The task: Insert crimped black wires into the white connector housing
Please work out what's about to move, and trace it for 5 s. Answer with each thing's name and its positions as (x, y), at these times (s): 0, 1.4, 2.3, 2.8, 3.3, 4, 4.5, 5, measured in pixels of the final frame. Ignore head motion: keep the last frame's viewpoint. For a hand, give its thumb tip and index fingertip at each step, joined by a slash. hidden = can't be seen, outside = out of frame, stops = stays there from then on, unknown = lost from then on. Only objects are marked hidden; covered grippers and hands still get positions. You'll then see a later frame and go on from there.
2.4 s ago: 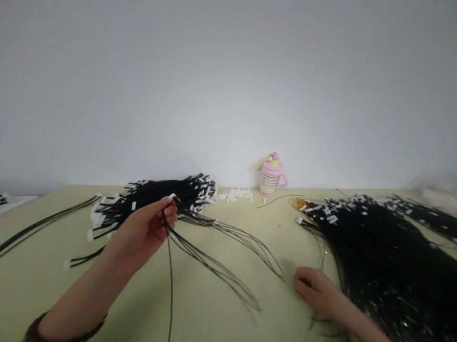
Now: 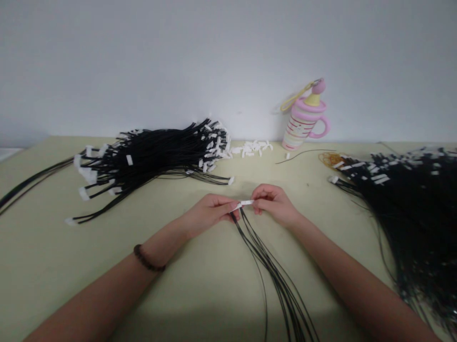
black wire harness with white connector: (258, 251) (253, 252) (275, 317) (274, 333) (276, 337) (272, 323) stops
small white connector housing: (246, 202) (243, 200) (278, 250) (274, 245) (273, 245) (268, 238) stops
left hand: (239, 206)/(245, 213) (238, 202)/(238, 210) (267, 251)/(264, 270) (261, 249)/(263, 270) (260, 247)/(254, 276) (256, 242)/(251, 269) (259, 244)/(254, 270) (259, 244)/(256, 270)
right hand: (253, 204)/(253, 202) (238, 216)/(239, 216) (283, 289)/(283, 300) unknown

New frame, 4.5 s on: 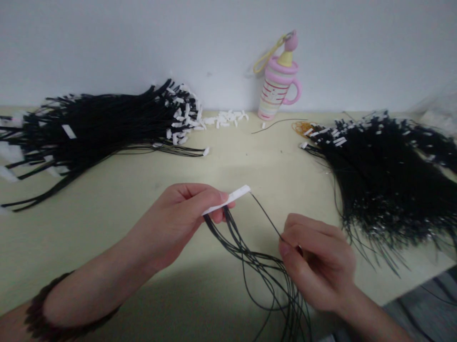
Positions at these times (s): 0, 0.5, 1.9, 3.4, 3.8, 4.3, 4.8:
black wire harness with white connector: (243, 253) (242, 254) (250, 275) (251, 275) (243, 262) (180, 225) (155, 214)
small white connector housing: (240, 192) (240, 193) (256, 222) (252, 218) (242, 202) (182, 150) (124, 108)
left hand: (230, 197)/(226, 218) (230, 197)/(228, 218) (247, 224)/(244, 247) (242, 219)/(239, 241) (230, 203)/(227, 224) (169, 153)/(159, 181) (106, 111)/(107, 145)
right hand: (283, 246)/(299, 270) (276, 242)/(286, 263) (272, 240)/(267, 244) (267, 234)/(260, 241) (257, 220)/(248, 222) (193, 163)/(197, 176) (222, 187)/(217, 193)

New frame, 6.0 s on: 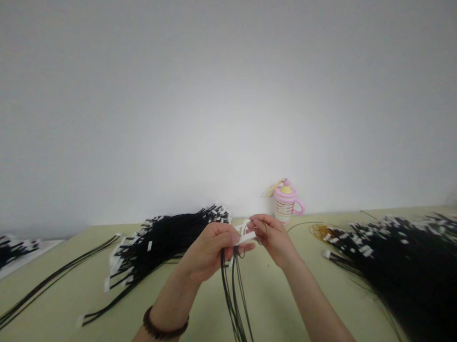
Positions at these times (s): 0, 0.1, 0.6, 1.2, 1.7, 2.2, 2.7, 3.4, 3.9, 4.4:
black wire harness with white connector: (232, 285) (231, 284) (230, 288) (231, 290) (233, 292) (225, 286) (224, 287) (233, 295) (224, 292) (226, 291)
small white connector housing: (248, 237) (245, 235) (227, 235) (231, 234) (234, 234) (230, 225) (228, 224) (235, 231) (227, 225) (229, 227)
left hand: (242, 238)/(238, 252) (239, 235)/(237, 248) (225, 230)/(224, 246) (230, 232)/(226, 251) (230, 233)/(225, 251) (224, 224)/(218, 239) (223, 225)/(219, 239) (231, 230)/(226, 248) (222, 225)/(219, 238) (225, 226)/(220, 240)
right hand: (253, 221)/(251, 220) (256, 225)/(254, 218) (230, 263)/(229, 270) (226, 258)/(228, 264) (236, 270)/(235, 261) (374, 210)/(368, 196) (391, 199)/(392, 201) (241, 257)/(237, 266) (347, 263)/(327, 261) (436, 220)/(422, 216)

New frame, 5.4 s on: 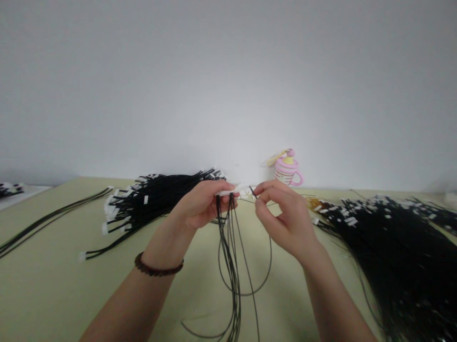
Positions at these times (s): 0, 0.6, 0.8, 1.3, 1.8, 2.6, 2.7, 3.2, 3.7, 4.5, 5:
black wire harness with white connector: (231, 249) (231, 249) (232, 250) (232, 250) (234, 251) (222, 244) (220, 246) (233, 260) (235, 253) (235, 248) (233, 246)
small white connector housing: (243, 188) (243, 188) (244, 187) (244, 188) (245, 191) (227, 177) (234, 181) (256, 206) (245, 190) (244, 187) (241, 184)
left hand: (235, 187)/(233, 192) (236, 186)/(230, 194) (237, 186)/(229, 196) (238, 188)/(233, 198) (239, 192)/(236, 202) (223, 180)/(219, 186) (228, 185)/(226, 189) (250, 203)/(239, 216) (240, 191)/(235, 202) (239, 186)/(233, 198) (236, 184)/(232, 193)
right hand: (260, 203)/(261, 212) (261, 201)/(260, 211) (261, 202)/(259, 212) (260, 202)/(258, 212) (257, 201)/(257, 211) (255, 213)/(249, 218) (251, 212)/(246, 217) (268, 192)/(261, 186) (244, 210)/(246, 221) (286, 204)/(285, 200) (420, 171)/(426, 171)

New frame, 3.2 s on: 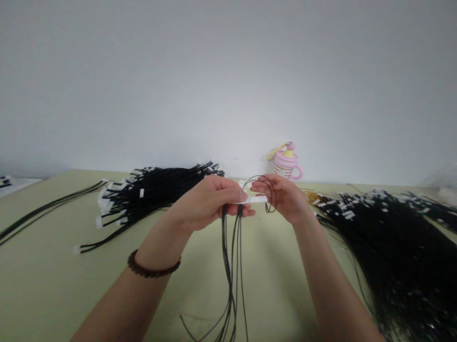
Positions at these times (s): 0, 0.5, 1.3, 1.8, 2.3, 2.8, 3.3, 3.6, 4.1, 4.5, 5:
black wire harness with white connector: (231, 255) (234, 247) (234, 243) (232, 241) (230, 239) (230, 237) (230, 237) (231, 237) (233, 239) (238, 245) (239, 245)
small white connector housing: (256, 199) (245, 183) (244, 180) (240, 177) (235, 171) (236, 169) (235, 167) (236, 166) (238, 170) (253, 180) (253, 180)
left hand: (249, 197)/(238, 210) (239, 184)/(234, 195) (238, 179)/(232, 191) (235, 177)/(230, 186) (230, 175)/(224, 183) (230, 172)/(222, 181) (229, 170)/(223, 178) (230, 169)/(224, 179) (233, 173)/(224, 186) (249, 183)/(240, 197) (247, 182)/(240, 195)
right hand: (268, 185)/(260, 179) (243, 203)/(245, 215) (289, 198)/(287, 193) (434, 163)/(443, 163) (281, 196)/(275, 205) (266, 201)/(262, 212) (263, 199)/(261, 212) (263, 199)/(261, 212) (259, 199)/(259, 212) (270, 192)/(274, 210) (267, 190)/(267, 205)

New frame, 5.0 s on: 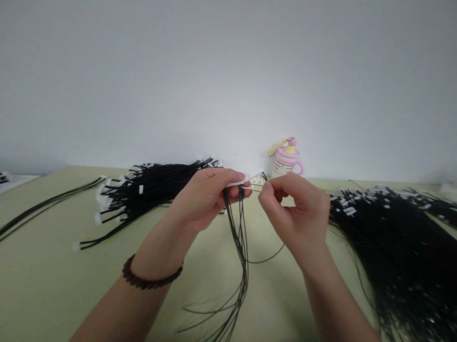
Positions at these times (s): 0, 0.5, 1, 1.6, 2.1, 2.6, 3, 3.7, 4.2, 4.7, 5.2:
black wire harness with white connector: (240, 241) (240, 241) (240, 241) (240, 241) (239, 240) (239, 240) (240, 242) (239, 241) (237, 241) (222, 232) (237, 243)
small white connector housing: (254, 175) (255, 174) (256, 174) (255, 174) (253, 175) (254, 175) (254, 176) (253, 175) (253, 175) (231, 159) (257, 180)
left hand: (248, 177)/(241, 191) (251, 177)/(242, 192) (251, 177)/(243, 191) (250, 178)/(241, 191) (249, 175)/(238, 190) (247, 175)/(237, 189) (249, 176)/(239, 190) (248, 177)/(239, 192) (246, 174)/(236, 189) (225, 162)/(217, 171) (249, 181)/(245, 191)
right hand: (269, 185)/(269, 201) (270, 185)/(270, 199) (270, 184)/(271, 197) (269, 185)/(271, 199) (269, 184)/(270, 197) (270, 185)/(269, 198) (269, 184)/(268, 196) (265, 185)/(262, 194) (263, 185)/(258, 191) (261, 199)/(260, 201) (275, 170)/(270, 170)

